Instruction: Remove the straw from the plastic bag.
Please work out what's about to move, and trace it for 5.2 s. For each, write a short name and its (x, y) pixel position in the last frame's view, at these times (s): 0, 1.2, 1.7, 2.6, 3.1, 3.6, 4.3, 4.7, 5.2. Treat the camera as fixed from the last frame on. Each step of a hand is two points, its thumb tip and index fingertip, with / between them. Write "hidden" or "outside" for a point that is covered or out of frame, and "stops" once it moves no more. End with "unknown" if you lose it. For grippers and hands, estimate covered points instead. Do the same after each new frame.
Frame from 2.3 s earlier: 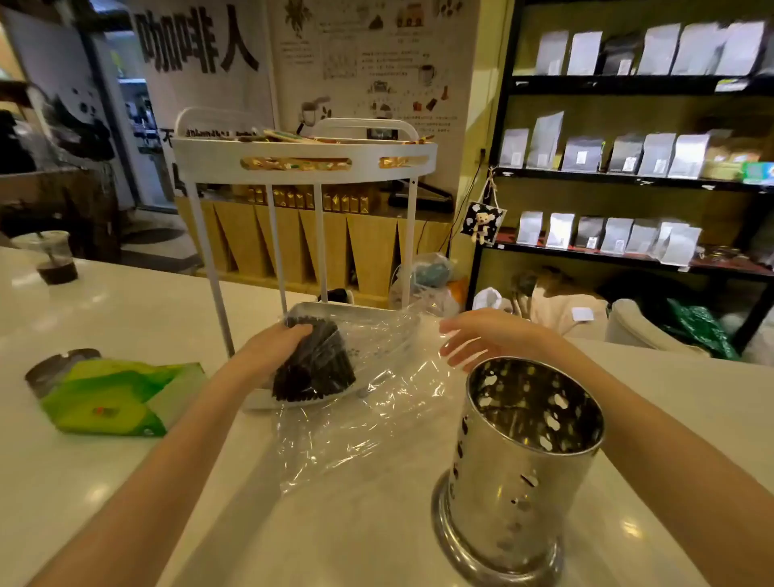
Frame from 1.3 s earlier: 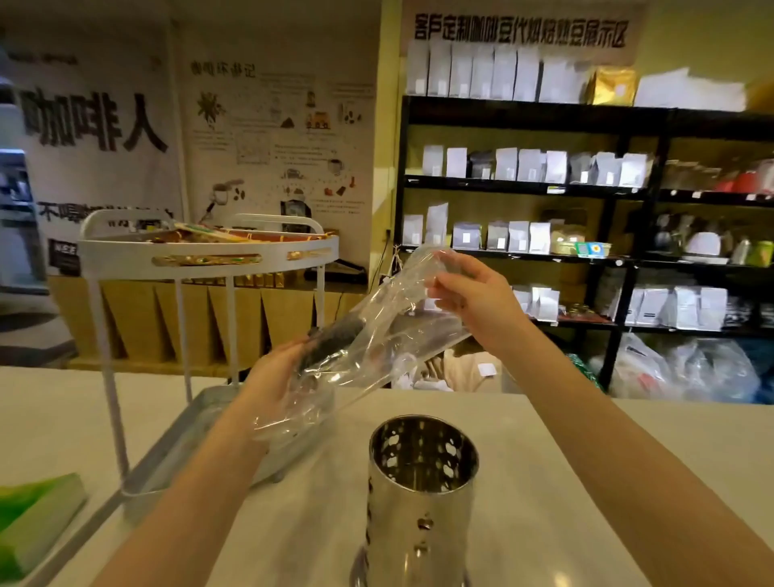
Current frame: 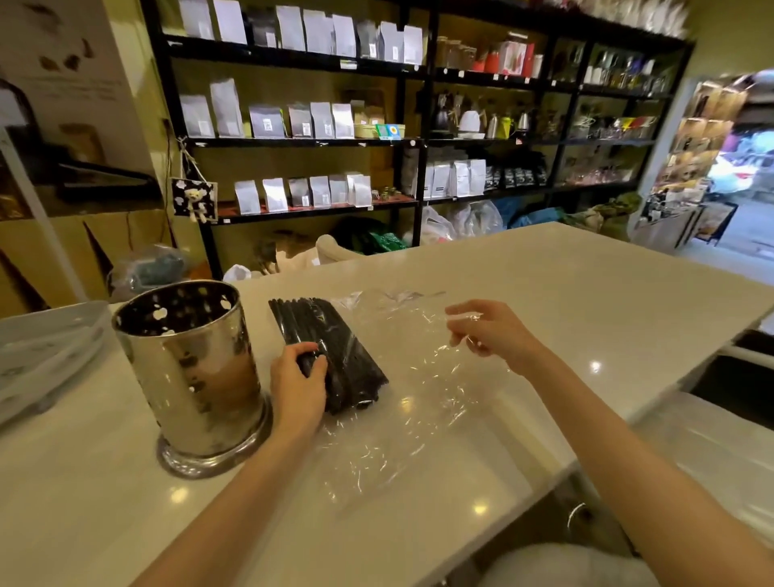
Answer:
clear plastic bag: (387, 381) (396, 385) (395, 381) (407, 384) (401, 377) (413, 374) (420, 395) (405, 429) (399, 419)
bundle of black straws: (330, 352) (331, 369) (331, 369) (331, 369) (331, 369) (331, 369) (331, 369) (338, 366) (338, 367)
left hand: (321, 353)/(317, 340) (335, 443)/(342, 400) (337, 454)/(347, 403) (445, 430)/(452, 394) (449, 432)/(451, 386) (446, 432)/(453, 389) (449, 412)/(449, 393) (336, 380)/(322, 355) (321, 367)/(316, 365)
right hand: (449, 323)/(444, 314) (348, 469)/(330, 447) (343, 466)/(338, 465) (411, 519)/(394, 499) (461, 421)/(445, 405) (483, 430)/(479, 431) (475, 429)/(474, 434) (432, 343)/(434, 326) (410, 324)/(424, 325)

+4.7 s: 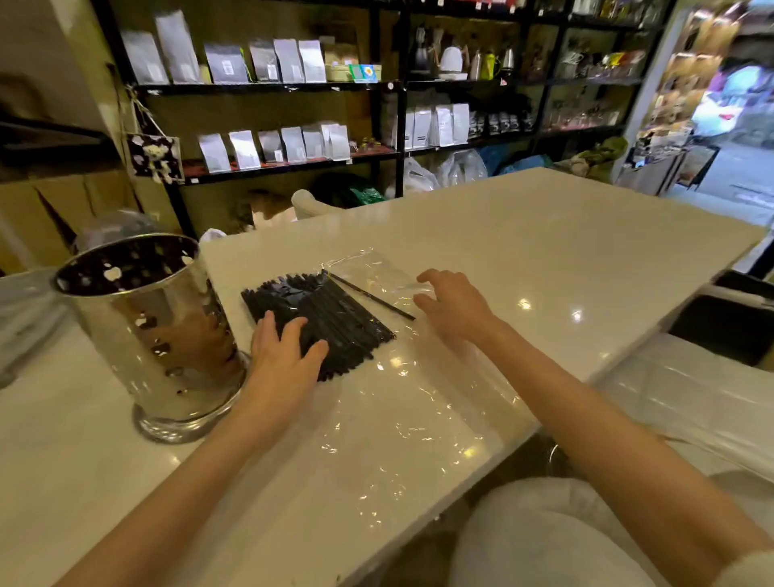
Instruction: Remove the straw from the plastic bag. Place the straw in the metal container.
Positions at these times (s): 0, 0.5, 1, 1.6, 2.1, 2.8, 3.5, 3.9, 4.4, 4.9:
clear plastic bag: (393, 381) (387, 372) (394, 298) (418, 256) (393, 211) (204, 110) (158, 93) (154, 82) (127, 41) outside
bundle of black straws: (321, 322) (321, 324) (341, 281) (349, 290) (303, 252) (74, 103) (44, 83) (50, 109) (108, 211) (89, 209)
left hand: (319, 336)/(303, 312) (302, 324)/(297, 323) (322, 302)/(333, 308) (313, 277)/(353, 287) (254, 214)/(311, 209) (84, 59)/(100, 75) (73, 70)/(84, 79) (58, 72)/(50, 66) (21, 36)/outside outside
right hand: (417, 294)/(420, 278) (394, 276)/(409, 277) (325, 164)/(329, 177) (302, 98)/(313, 110) outside outside outside outside outside outside

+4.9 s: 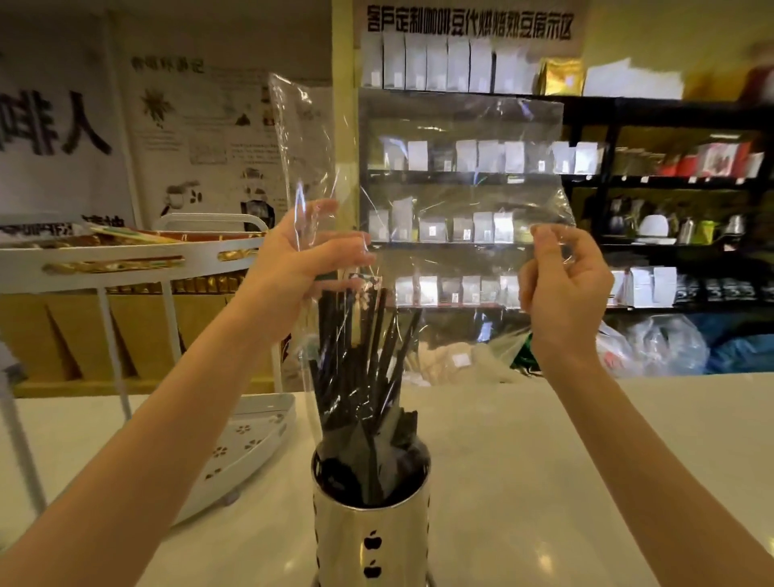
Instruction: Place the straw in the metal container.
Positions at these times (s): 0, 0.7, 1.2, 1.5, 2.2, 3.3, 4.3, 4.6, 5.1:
clear plastic bag: (423, 242) (420, 205) (437, 199) (438, 190) (546, 88) (645, 558) outside (512, 558) (512, 558)
bundle of black straws: (360, 405) (374, 445) (374, 445) (374, 445) (374, 445) (374, 445) (374, 445) (374, 445) (367, 443)
left hand: (364, 247)/(352, 203) (352, 201)/(351, 188) (349, 301)/(371, 284) (341, 276)/(363, 271) (404, 151)/(425, 144) (545, 525)/(546, 439) (510, 564)/(494, 513) (537, 470)/(553, 426) (372, 479)/(384, 411)
right hand: (547, 224)/(535, 232) (548, 193)/(541, 201) (561, 182)/(553, 189) (572, 179)/(564, 188) (721, 80)/(701, 90) (654, 439)/(668, 463) (597, 477)/(591, 481) (474, 395)/(452, 406) (398, 377)/(386, 352)

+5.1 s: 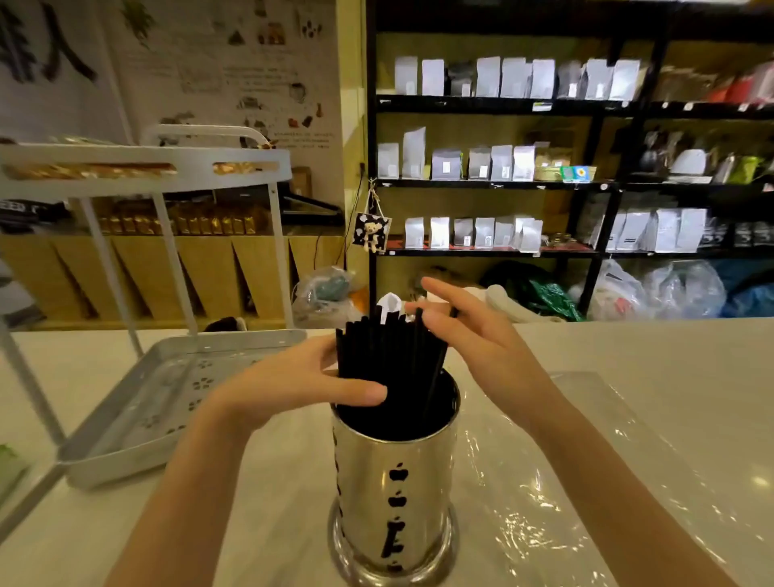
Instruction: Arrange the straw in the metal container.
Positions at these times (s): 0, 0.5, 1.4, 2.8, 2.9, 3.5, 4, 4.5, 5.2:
bundle of black straws: (393, 375) (395, 377) (396, 381) (400, 399) stops
single black straw: (394, 533) (394, 533) (394, 533) (393, 569) (395, 561) (430, 542) (448, 528) (422, 413) (418, 275)
left hand: (401, 412)/(410, 343) (419, 390)/(431, 350) (410, 362)/(412, 335) outside outside outside (459, 474)/(396, 342) (436, 481)/(390, 347) (345, 355)/(327, 267)
right hand: (425, 307)/(412, 278) (417, 344)/(403, 284) (464, 318)/(445, 325) (466, 366)/(456, 363) (444, 362)/(440, 367) (420, 352)/(422, 365) (413, 351)/(417, 360) (402, 289)/(404, 296) (527, 222)/(519, 229)

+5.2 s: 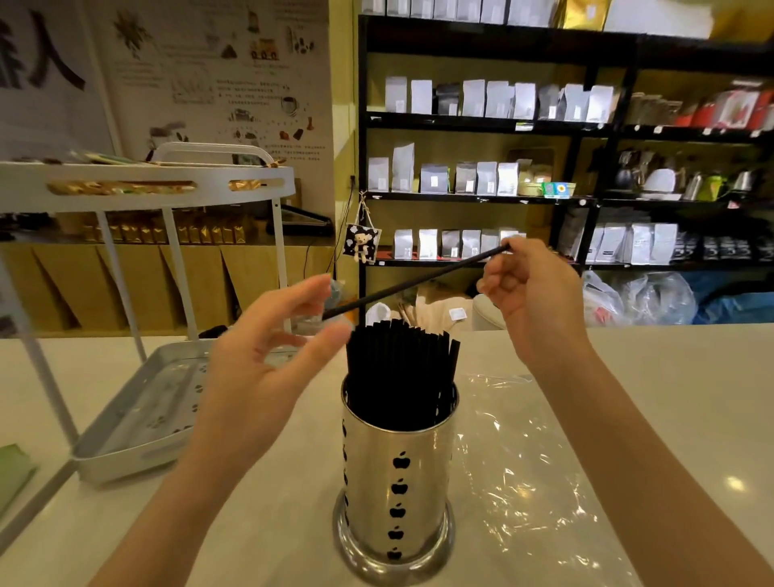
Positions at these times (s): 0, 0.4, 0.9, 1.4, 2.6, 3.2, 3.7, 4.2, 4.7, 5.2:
single black straw: (415, 281) (361, 241) (347, 351) hidden hidden hidden hidden hidden hidden hidden
single black straw: hidden hidden hidden hidden hidden hidden (441, 322) (394, 266) (369, 346) hidden
left hand: (359, 344)/(342, 273) (236, 164)/(238, 155) (394, 173)/(417, 209) (453, 327)/(459, 348) (382, 324)/(395, 312) (392, 337)/(406, 313) (415, 343)/(418, 307) (342, 283)/(349, 255) (384, 303)/(375, 243) (420, 363)/(420, 332)
right hand: (507, 236)/(500, 242) (479, 291)/(471, 280) (444, 331)/(439, 320) (435, 358)/(437, 350) (405, 353)/(406, 325) (419, 328)/(418, 323) (432, 252)/(426, 228) (509, 237)/(512, 222) (425, 324)/(425, 301) (423, 325)/(412, 315)

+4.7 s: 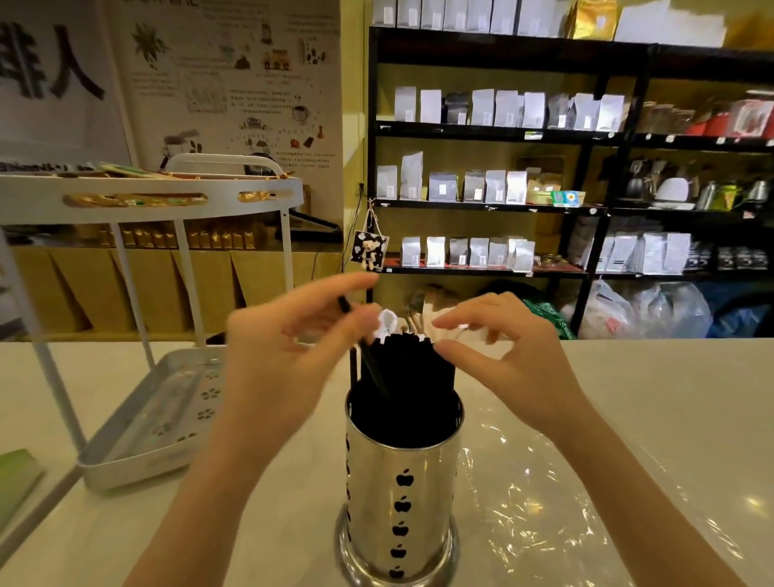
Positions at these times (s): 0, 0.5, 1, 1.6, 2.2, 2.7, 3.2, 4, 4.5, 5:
bundle of black straws: (405, 393) (412, 399) (413, 395) (408, 393) (408, 393) (406, 392) (420, 383) (430, 398) (458, 418) (458, 418)
single black straw: hidden hidden (499, 302) (330, 292) hidden hidden hidden hidden hidden hidden
left hand: (388, 320)/(380, 259) (425, 379)/(425, 346) (419, 350)/(429, 307) (267, 252)/(240, 205) (406, 366)/(410, 346) (422, 437)/(403, 334) (439, 400)/(444, 362) (446, 428)/(445, 380) (532, 477)/(511, 326) (553, 504)/(541, 456)
right hand: (431, 339)/(430, 316) (428, 339)/(417, 329) (591, 228)/(575, 229) (448, 359)/(448, 347) (457, 357)/(451, 308) (405, 387)/(390, 365) (420, 380)/(394, 369) (425, 396)/(398, 392) (483, 463)/(464, 340) (648, 464)/(670, 458)

